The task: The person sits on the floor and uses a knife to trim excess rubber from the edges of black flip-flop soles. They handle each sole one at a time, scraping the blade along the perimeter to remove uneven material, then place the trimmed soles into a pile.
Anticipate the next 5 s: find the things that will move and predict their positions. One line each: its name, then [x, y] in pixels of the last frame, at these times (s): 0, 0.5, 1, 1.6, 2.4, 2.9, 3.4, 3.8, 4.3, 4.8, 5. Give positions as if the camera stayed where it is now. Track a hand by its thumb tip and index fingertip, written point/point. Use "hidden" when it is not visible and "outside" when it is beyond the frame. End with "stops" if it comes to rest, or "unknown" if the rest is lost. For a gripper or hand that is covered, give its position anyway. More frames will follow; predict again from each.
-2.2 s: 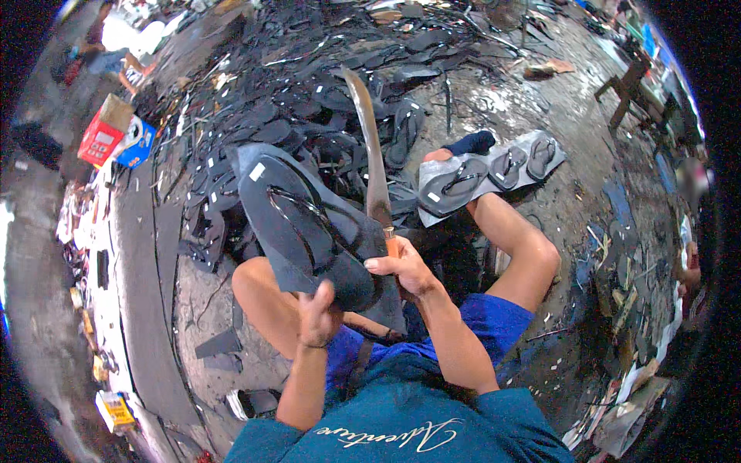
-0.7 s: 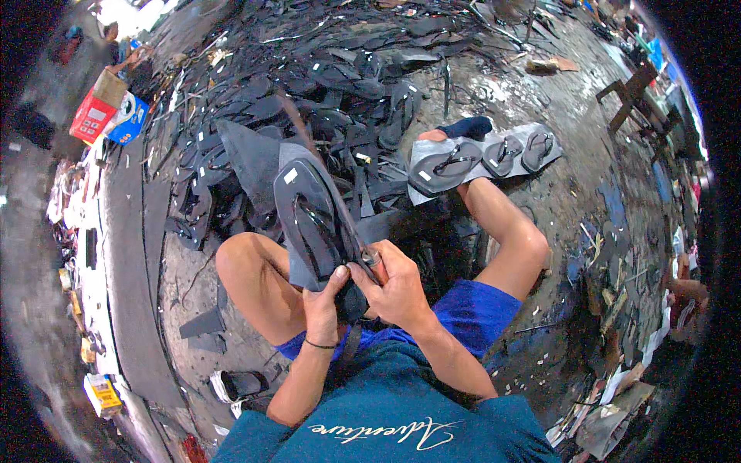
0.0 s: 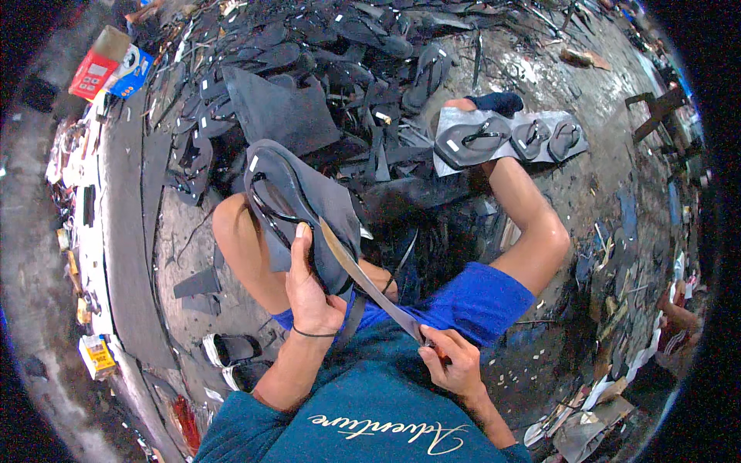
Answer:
long knife with orange handle: [380, 299] [341, 283] [281, 200] [363, 161] [322, 264] [279, 177] [370, 223] [380, 349] [332, 352] [495, 209] [419, 245]
black flip-flop: [292, 220] [290, 235] [280, 240] [312, 277] [302, 303] [293, 281] [271, 291] [318, 344] [346, 370] [270, 128] [316, 198]
left hand: [302, 228]/[323, 226] [299, 257]/[314, 247] [280, 255]/[307, 256] [284, 239]/[284, 223] [261, 249]/[261, 224] [260, 223]/[265, 193] [280, 286]/[280, 241] [329, 358]/[333, 331] [356, 394]/[351, 363] [280, 215]/[266, 182] [335, 228]/[342, 211]
right hand: [422, 348]/[426, 326] [386, 323]/[386, 303] [334, 253]/[332, 220] [369, 252]/[370, 224] [383, 311]/[386, 284] [330, 220]/[329, 198] [424, 289]/[425, 266] [446, 370]/[446, 348] [411, 381]/[411, 353] [494, 283]/[487, 258] [446, 319]/[454, 295]

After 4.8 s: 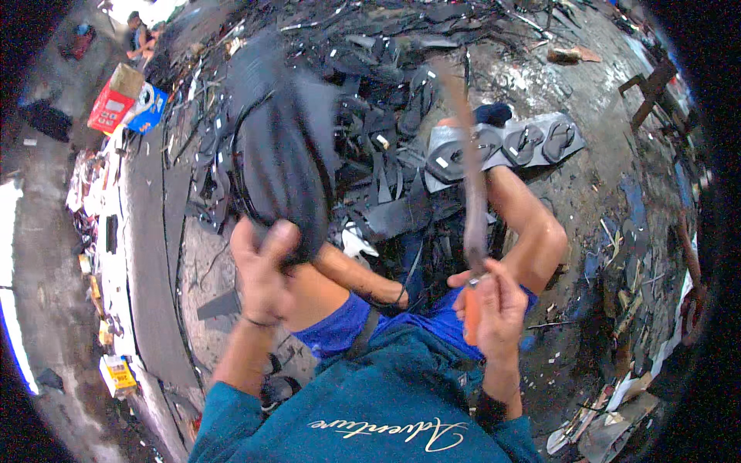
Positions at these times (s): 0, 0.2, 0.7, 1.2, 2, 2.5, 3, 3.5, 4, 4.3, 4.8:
long knife with orange handle: [476, 214] [413, 254] [376, 286] [363, 297] [348, 179] [366, 321] [355, 319] [328, 321] [438, 215] [399, 281] [372, 295]
black flip-flop: [278, 162] [325, 214] [325, 245] [313, 258] [349, 285] [295, 316] [314, 329] [362, 346] [322, 214] [327, 237] [314, 249]
left hand: [289, 231]/[278, 206] [335, 240]/[342, 227] [336, 276]/[346, 269] [312, 293]/[333, 287] [335, 334]/[338, 308] [302, 293]/[310, 275] [342, 332]/[335, 314] [384, 365]/[382, 326] [352, 260]/[356, 243] [334, 252]/[347, 244] [334, 288]/[344, 278]
right hand: [480, 282]/[474, 260] [442, 320]/[449, 298] [413, 332]/[420, 314] [394, 329]/[397, 312] [343, 233]/[347, 241] [418, 345]/[419, 324] [419, 342]/[420, 314] [385, 336]/[386, 310] [461, 291]/[461, 274] [432, 336]/[441, 318] [413, 334]/[419, 315]

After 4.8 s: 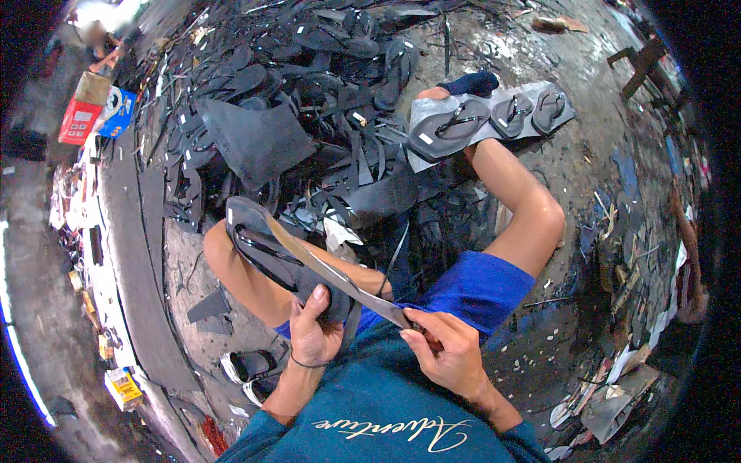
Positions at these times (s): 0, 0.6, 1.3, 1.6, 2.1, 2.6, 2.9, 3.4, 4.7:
long knife with orange handle: [357, 293] [409, 186] [479, 201] [485, 205] [454, 191] [439, 175] [442, 151] [446, 109] [428, 138]
black flip-flop: [284, 257] [234, 80] [226, 126] stops
black flip-flop: [448, 128] [448, 128] [448, 128] [444, 121] [377, 164] [378, 166] [384, 174] [391, 182] [290, 215]
black flip-flop: [509, 113] [509, 113] [509, 113] [509, 107] [463, 125] [466, 129] [472, 133] [479, 136] [471, 138]
black flip-flop: [548, 109] [548, 109] [548, 109] [546, 104] [518, 116] [519, 120] [520, 121] [522, 118] [512, 116]
square dark grey rubber sheet: [255, 141] [255, 141] [192, 236] [187, 245] stops
left hand: [315, 289]/[325, 276] [236, 147]/[240, 135] [284, 182]/[278, 173] [421, 143]/[428, 141] [396, 181]/[409, 182] [414, 158]/[430, 175] [424, 165]/[441, 178] [434, 176]/[450, 196] [290, 269]/[283, 235]
right hand: [405, 331]/[409, 311] [431, 243]/[425, 231] [474, 233]/[471, 223] [470, 248]/[478, 230] [441, 234]/[446, 224] [428, 224]/[438, 218] [430, 211]/[441, 208] [434, 184]/[435, 188] [417, 189]/[426, 179]

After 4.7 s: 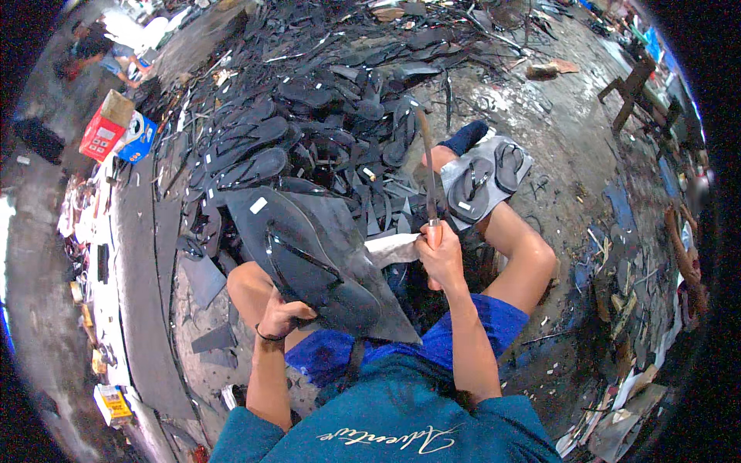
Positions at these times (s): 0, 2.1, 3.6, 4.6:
long knife with orange handle: [431, 191] [377, 230] [326, 310] [322, 212]
black flip-flop: [307, 257] [315, 254] [303, 289] [313, 297]
white paper strip: [391, 248] [458, 114] stops
left hand: [303, 306]/[298, 275] [344, 262]/[349, 253] [304, 308]/[322, 299] [333, 334]/[332, 324]
right hand: [420, 238]/[429, 228] [395, 294]/[404, 283] [370, 347]/[370, 330] [329, 252]/[333, 250]

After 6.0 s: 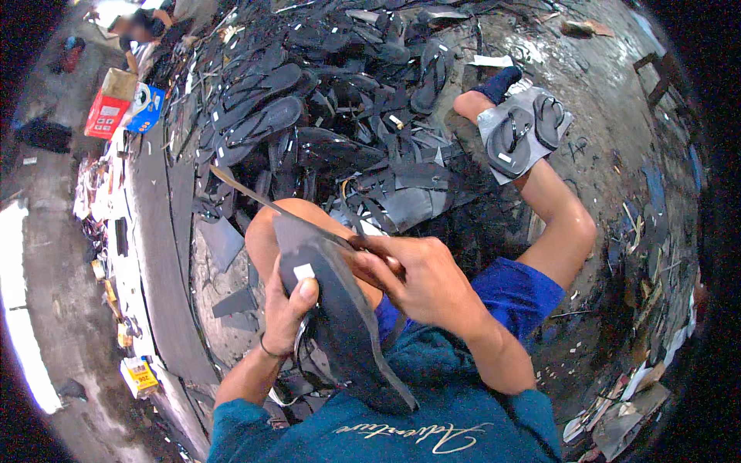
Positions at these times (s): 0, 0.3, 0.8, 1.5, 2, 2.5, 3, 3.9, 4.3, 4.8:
long knife with orange handle: [313, 226] [384, 263] [399, 361] [475, 255] [420, 276] [389, 292] [379, 301] [353, 176] [356, 301] [328, 200]
black flip-flop: [338, 318] [286, 287] [361, 361] [349, 337] [339, 234] [336, 263] [332, 270] [368, 302] [334, 325] [315, 318]
left hand: [302, 277]/[297, 240] [283, 286]/[281, 244] [369, 385]/[377, 355] [366, 374]/[363, 330] [351, 257]/[359, 243] [357, 313]/[355, 284] [336, 311]/[348, 300] [351, 313]/[345, 279] [263, 262]/[288, 251] [274, 271]/[304, 260]
right hand: [373, 259]/[367, 239] [444, 311]/[444, 283] [469, 378]/[464, 352] [485, 327]/[473, 305] [465, 341]/[472, 318] [425, 337]/[430, 314] [421, 342]/[422, 322] [366, 252]/[368, 240] [412, 341]/[414, 317] [390, 281]/[396, 253]

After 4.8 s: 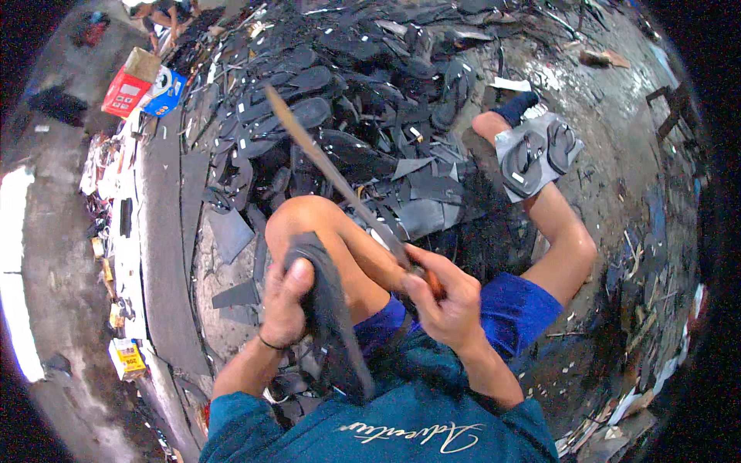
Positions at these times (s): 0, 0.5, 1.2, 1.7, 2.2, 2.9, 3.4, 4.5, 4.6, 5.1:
long knife with orange handle: [353, 199] [391, 335] [408, 269] [397, 245] [398, 298] [465, 248] [536, 256] [505, 170] [500, 167] [439, 169]
black flip-flop: [328, 313] [346, 343] [367, 294] [358, 234] [358, 265] [263, 154] [267, 163] [267, 163] [267, 163] hidden
black flip-flop: [522, 163] [522, 163] [522, 163] [522, 163] [522, 163] [522, 163] [524, 158] [488, 230] [483, 230] [281, 158]
black flip-flop: [559, 145] [559, 145] [559, 145] [559, 145] [559, 145] [559, 145] [561, 146] [532, 180] [528, 183] [497, 173]
left hand: [296, 261]/[322, 255] [360, 332]/[365, 313] [366, 339]/[356, 285] [350, 232]/[372, 223] [363, 284]/[376, 278] [291, 180]/[303, 152] [515, 170]/[516, 175] [466, 248]/[475, 250] [459, 252]/[469, 254] [285, 221]/[316, 203]
right hand: [405, 282]/[413, 255] [452, 361]/[456, 337] [431, 315]/[415, 266] [439, 308]/[456, 279] [437, 349]/[445, 329] [479, 321]/[479, 303] [507, 304]/[521, 283] [482, 212]/[488, 209] [482, 196]/[486, 198] [441, 178]/[436, 179]

